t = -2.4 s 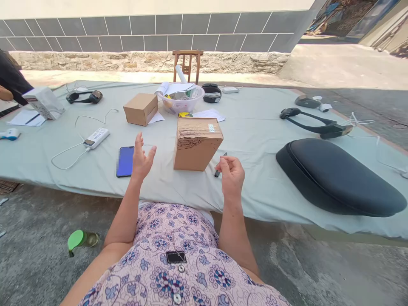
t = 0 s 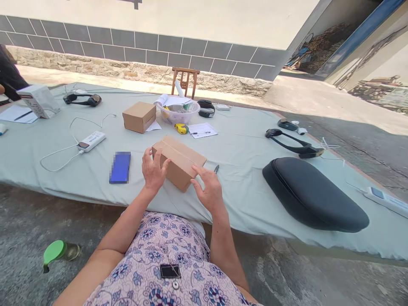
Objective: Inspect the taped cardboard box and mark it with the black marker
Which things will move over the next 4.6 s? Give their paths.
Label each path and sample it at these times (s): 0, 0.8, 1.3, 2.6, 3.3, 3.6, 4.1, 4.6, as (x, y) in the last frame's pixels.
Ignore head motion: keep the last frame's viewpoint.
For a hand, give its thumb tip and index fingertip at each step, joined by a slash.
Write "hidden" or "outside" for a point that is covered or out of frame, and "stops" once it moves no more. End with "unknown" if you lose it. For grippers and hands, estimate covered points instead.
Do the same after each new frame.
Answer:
left hand: (169, 159)/(162, 150) (181, 175)/(183, 164) (177, 169)/(179, 162) (182, 182)/(172, 158) (168, 183)/(167, 159) (157, 174)/(153, 153) (166, 165)/(165, 163) unknown
right hand: (193, 179)/(191, 166) (199, 174)/(199, 169) (195, 173)/(193, 171) (177, 175)/(178, 170) (213, 168)/(212, 164) (204, 170)/(202, 165) (194, 171)/(212, 158) (186, 175)/(193, 163)

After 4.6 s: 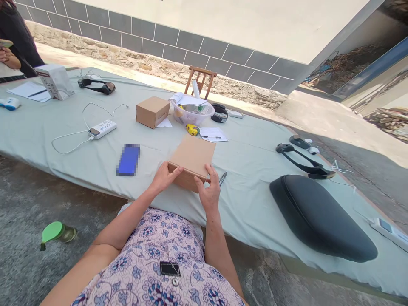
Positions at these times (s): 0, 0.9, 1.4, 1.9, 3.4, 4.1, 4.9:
right hand: (195, 177)/(203, 165) (197, 178)/(201, 165) (198, 182)/(213, 163) (200, 177)/(219, 165) (206, 179)/(208, 169) (229, 177)/(226, 172) (200, 184)/(218, 163)

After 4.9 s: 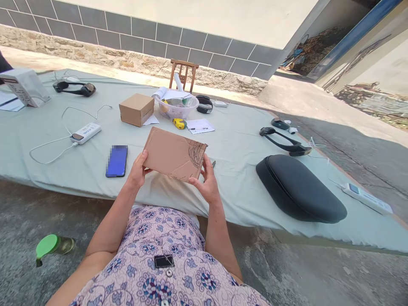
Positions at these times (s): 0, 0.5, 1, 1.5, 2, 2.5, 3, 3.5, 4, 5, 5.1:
taped cardboard box with printed corner: (175, 155) (180, 155) (180, 155) (178, 159) (188, 156) (183, 158) (179, 156) (180, 153) (179, 156) stops
left hand: (147, 150)/(151, 152) (165, 161)/(160, 152) (178, 174)/(160, 149) (146, 155)/(137, 140) (159, 160)/(158, 160) (166, 164)/(162, 166) (167, 156)/(155, 141) (173, 136)/(164, 123) (173, 138)/(167, 125) (173, 160)/(163, 137) (171, 167)/(162, 142)
right hand: (189, 176)/(204, 154) (198, 174)/(211, 154) (191, 171)/(206, 153) (201, 170)/(205, 153) (208, 164)/(214, 149) (200, 151)/(199, 140) (194, 144)/(194, 138) (195, 140)/(194, 134) (197, 141)/(193, 135) (195, 145)/(194, 136) (201, 147)/(201, 134)

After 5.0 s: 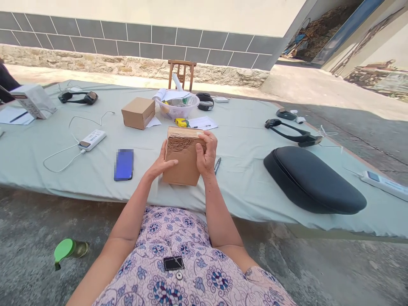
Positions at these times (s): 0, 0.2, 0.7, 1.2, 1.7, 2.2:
black marker: (217, 166) (217, 166) (216, 165) (235, 153) (186, 162) (197, 154)
right hand: (199, 144)/(197, 135) (204, 145)/(203, 133) (213, 171)/(211, 166) (233, 157)/(235, 147) (178, 165)/(175, 159) (192, 158)/(189, 152)

